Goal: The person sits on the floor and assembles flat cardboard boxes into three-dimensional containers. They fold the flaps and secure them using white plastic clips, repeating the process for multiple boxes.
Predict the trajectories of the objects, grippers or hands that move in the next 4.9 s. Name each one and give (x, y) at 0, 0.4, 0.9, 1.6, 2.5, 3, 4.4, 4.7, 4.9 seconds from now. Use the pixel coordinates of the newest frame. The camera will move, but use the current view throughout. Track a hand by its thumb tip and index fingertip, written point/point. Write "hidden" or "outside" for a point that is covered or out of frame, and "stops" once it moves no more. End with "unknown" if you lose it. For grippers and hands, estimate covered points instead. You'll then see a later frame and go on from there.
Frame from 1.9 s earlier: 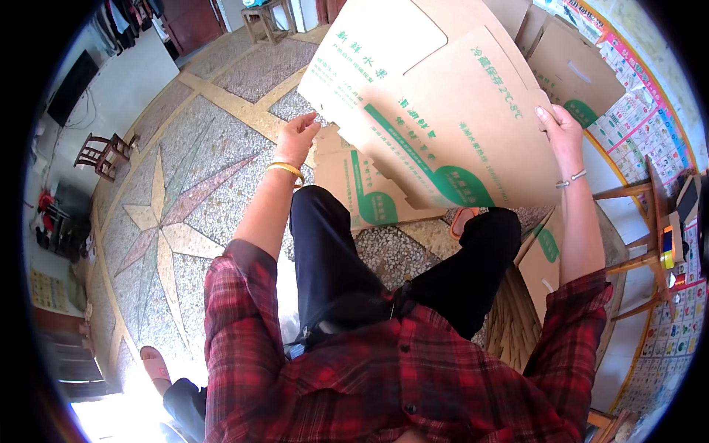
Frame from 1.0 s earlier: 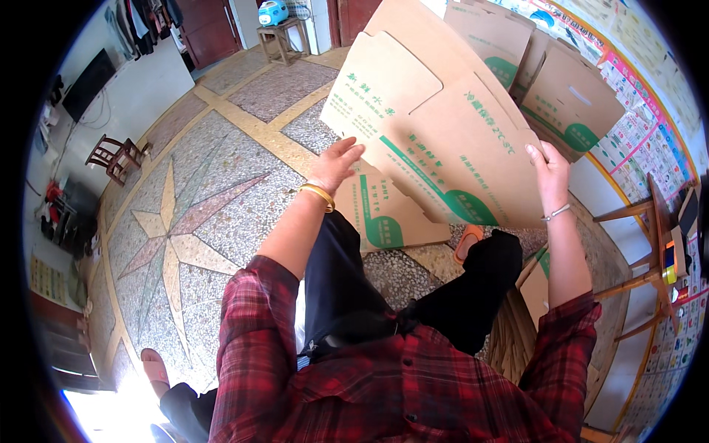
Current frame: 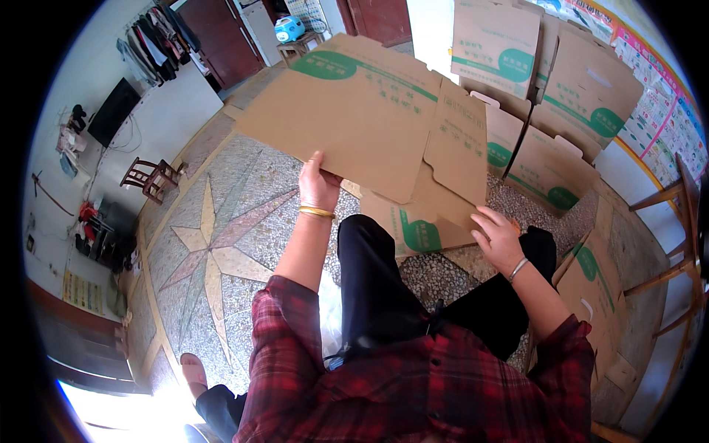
brown cardboard box with green print: (371, 122) (373, 116) (448, 116) (479, 131) (466, 184) stops
left hand: (319, 152)/(328, 142) (261, 133)/(278, 121) (315, 108)/(337, 107) (383, 78)/(397, 89) (438, 150)/(422, 146) (491, 163)/(480, 168) (469, 177)/(459, 175) (454, 168)/(438, 176) (459, 170)/(444, 182)
right hand: (477, 234)/(477, 217) (497, 212)/(502, 200) (513, 216)/(507, 216) (584, 104)/(586, 98) (526, 198)/(527, 198) (528, 202)/(533, 196) (494, 203)/(504, 191) (480, 212)/(492, 192) (450, 223)/(457, 200)

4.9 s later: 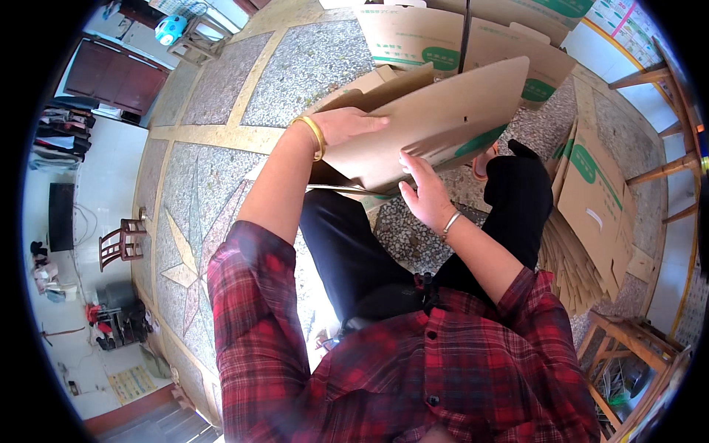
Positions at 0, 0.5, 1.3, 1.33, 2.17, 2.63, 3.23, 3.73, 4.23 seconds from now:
brown cardboard box with green print: (415, 133) (413, 130) (410, 129) (409, 129) (412, 135) (427, 169) (427, 170) (411, 150) (400, 157)
left hand: (390, 123)/(378, 137) (392, 122)/(377, 134) (387, 136)/(383, 150) (388, 137)/(382, 150) (425, 183)/(409, 181) (425, 196)/(424, 194) (423, 188)/(428, 182) (415, 186)/(411, 178) (399, 180)/(395, 165)
right hand: (404, 185)/(404, 153) (404, 188)/(406, 151) (412, 183)/(414, 157) (412, 182)/(415, 157) (424, 189)/(426, 168) (433, 210)/(433, 195) (433, 212)/(433, 190) (440, 199)/(437, 180) (455, 154)/(457, 145)

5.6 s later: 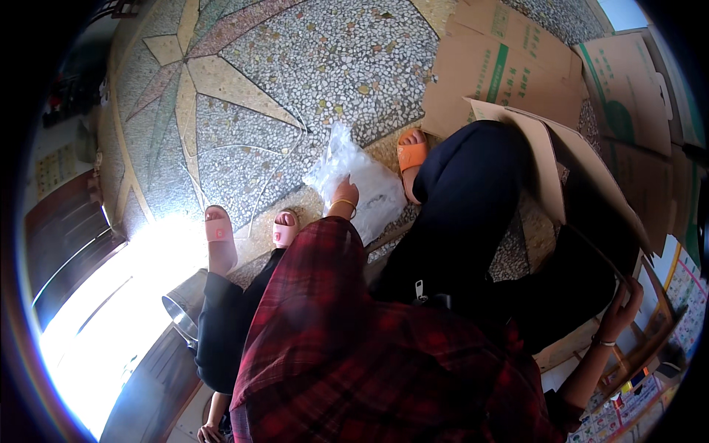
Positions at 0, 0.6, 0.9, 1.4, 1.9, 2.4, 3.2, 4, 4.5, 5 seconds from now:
translucent white plastic bag: (357, 186) (359, 189) (358, 189) (357, 186) (356, 188) (357, 187) (354, 181) (347, 183) (356, 179) (350, 168)
left hand: (353, 184)/(348, 172) (345, 172)/(344, 165) (344, 170)/(342, 170) (354, 183)/(348, 180) (347, 177)/(347, 173) (353, 183)/(351, 171) (364, 183)/(366, 182) (372, 192)/(378, 188) (366, 192)/(367, 197) (353, 176)/(353, 181)

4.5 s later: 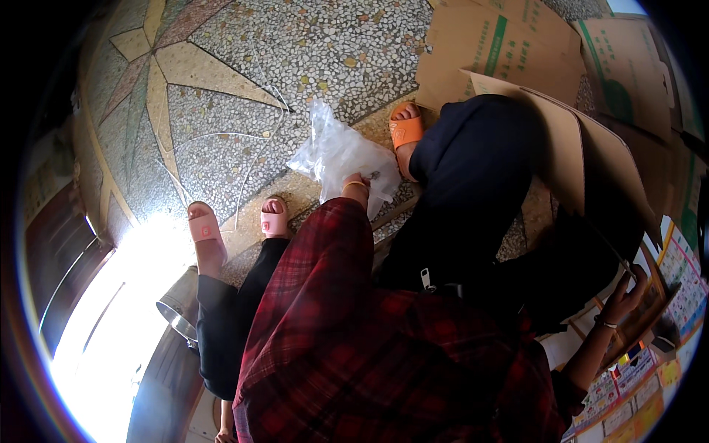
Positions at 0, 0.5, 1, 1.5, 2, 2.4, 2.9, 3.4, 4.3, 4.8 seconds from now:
brown cardboard box with green print: (587, 166) (589, 165) (588, 163) (585, 174) (603, 237) (639, 314) (623, 274) (626, 250) (629, 311) (628, 300)
translucent white plastic bag: (343, 157) (336, 146) (335, 147) (341, 147) (378, 234) hidden hidden hidden hidden hidden
white plastic handle strap: hidden hidden hidden hidden (316, 117) (628, 342) (625, 284) (646, 238) (629, 313) (625, 299)
white plastic slotted clip strip: hidden hidden hidden hidden (331, 129) (612, 354) (594, 294) (589, 294) (631, 316) (634, 311)
left hand: (355, 171)/(356, 175) (340, 155)/(340, 160) (344, 155)/(343, 159) (341, 160)/(338, 168) (369, 109)/(366, 106) (616, 347)/(623, 348) (613, 298)/(623, 278) (638, 252)/(632, 233) (619, 341)/(615, 319) (621, 325)/(616, 313)
right hand: (629, 274)/(635, 266) (631, 272)/(636, 265) (632, 271)/(637, 264) (624, 270)/(633, 263) (613, 294)/(624, 291) (606, 344)/(621, 341) (584, 305)/(586, 295) (583, 302)/(580, 294) (626, 312)/(629, 302) (623, 306)/(629, 290)

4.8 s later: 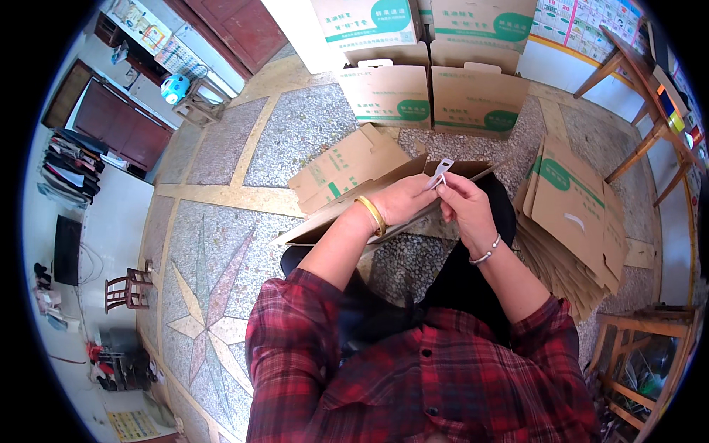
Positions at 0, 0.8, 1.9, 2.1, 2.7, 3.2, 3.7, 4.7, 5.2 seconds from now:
brown cardboard box with green print: (388, 199) (410, 204) (398, 199) (400, 195) (410, 214) (411, 218) (416, 219) (421, 211) (409, 215)
white plastic handle strap: (442, 183) (503, 229) (442, 195) (443, 197) (447, 205) (445, 206) (447, 200) hidden hidden
white plastic slotted clip strip: (439, 174) (407, 153) (415, 184) (421, 186) (441, 193) (440, 196) (438, 199) (440, 194) (441, 192)
left hand: (445, 193)/(447, 197) (423, 165)/(432, 173) (408, 206)/(417, 193) (412, 213)/(420, 201) (435, 194)/(436, 202) (429, 193)/(438, 192) (436, 196)/(447, 193) (440, 206)/(448, 200) (441, 211)/(449, 200)
right hand: (442, 188)/(437, 177) (516, 197)/(511, 191) (451, 201)/(453, 202) (446, 203)/(450, 206) (453, 217)/(455, 214) (453, 218)/(452, 213) (458, 216)/(458, 212) (449, 221)/(450, 222) (439, 223)/(439, 221)

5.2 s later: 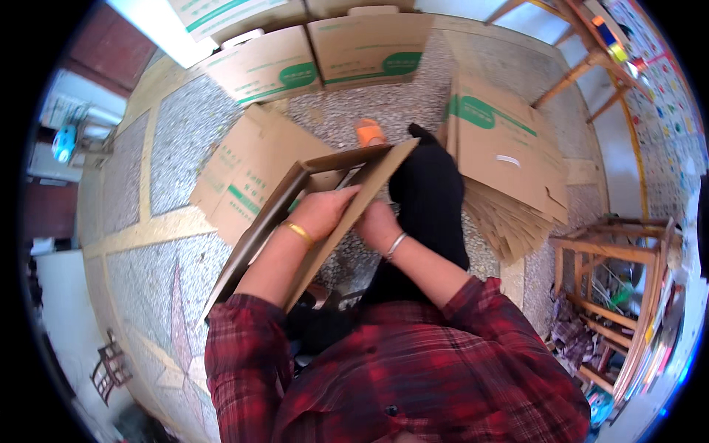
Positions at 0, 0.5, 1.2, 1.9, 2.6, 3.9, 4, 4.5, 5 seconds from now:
brown cardboard box with green print: (316, 216) (325, 232) (302, 221) (298, 220) (291, 220) (296, 217) (300, 216) (306, 220) (316, 227)
white plastic handle strap: hidden (369, 249) (357, 213) (349, 203) (347, 206) (348, 200) (352, 198) stops
white plastic slotted clip strip: (346, 181) (357, 202) (339, 198) (333, 206) (331, 203) (330, 203) (332, 204) (332, 201) (334, 216)
left hand: (351, 204)/(358, 186) (350, 207)/(354, 196) (322, 227)/(326, 215) (314, 219)/(316, 213) (315, 222)/(316, 219) (315, 233)/(314, 227) (315, 234)/(315, 228) (313, 237)/(317, 231) (308, 244)/(319, 234)
right hand: (354, 211)/(354, 208) (361, 235)/(362, 228) (355, 257)/(356, 251) (323, 232)/(328, 223) (321, 235)/(324, 231) (333, 235)/(334, 233) (334, 235)/(333, 233) (335, 238)/(331, 235) (330, 246)/(326, 241)

